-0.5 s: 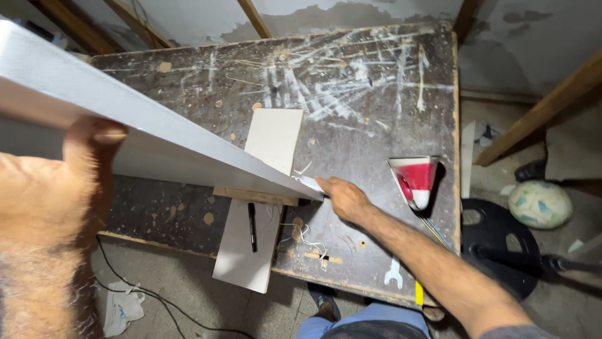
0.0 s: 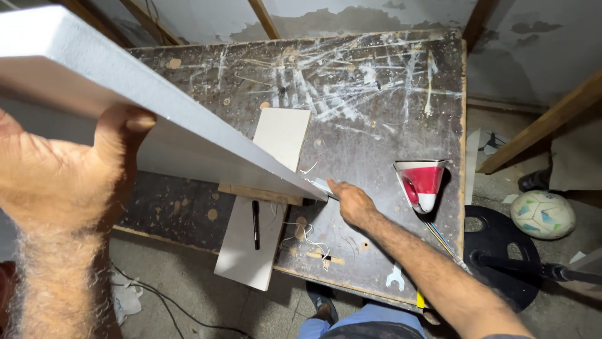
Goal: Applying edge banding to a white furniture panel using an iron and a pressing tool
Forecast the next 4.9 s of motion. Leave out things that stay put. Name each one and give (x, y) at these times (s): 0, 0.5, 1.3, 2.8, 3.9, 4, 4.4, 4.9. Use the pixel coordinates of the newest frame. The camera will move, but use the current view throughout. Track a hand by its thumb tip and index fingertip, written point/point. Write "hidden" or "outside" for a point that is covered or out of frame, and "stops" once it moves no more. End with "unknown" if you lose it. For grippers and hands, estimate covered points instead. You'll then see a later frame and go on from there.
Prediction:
aluminum profile pressing tool: (325, 188) (321, 177) (298, 123) (276, 144) (270, 127) (253, 121) (253, 122) (232, 97)
right hand: (351, 200)/(328, 179) (337, 194)/(326, 178) (296, 151)/(281, 97) (266, 158)/(250, 138) (271, 140)/(248, 128) (237, 142)/(240, 131) (280, 125)/(230, 107) (241, 97)/(231, 129)

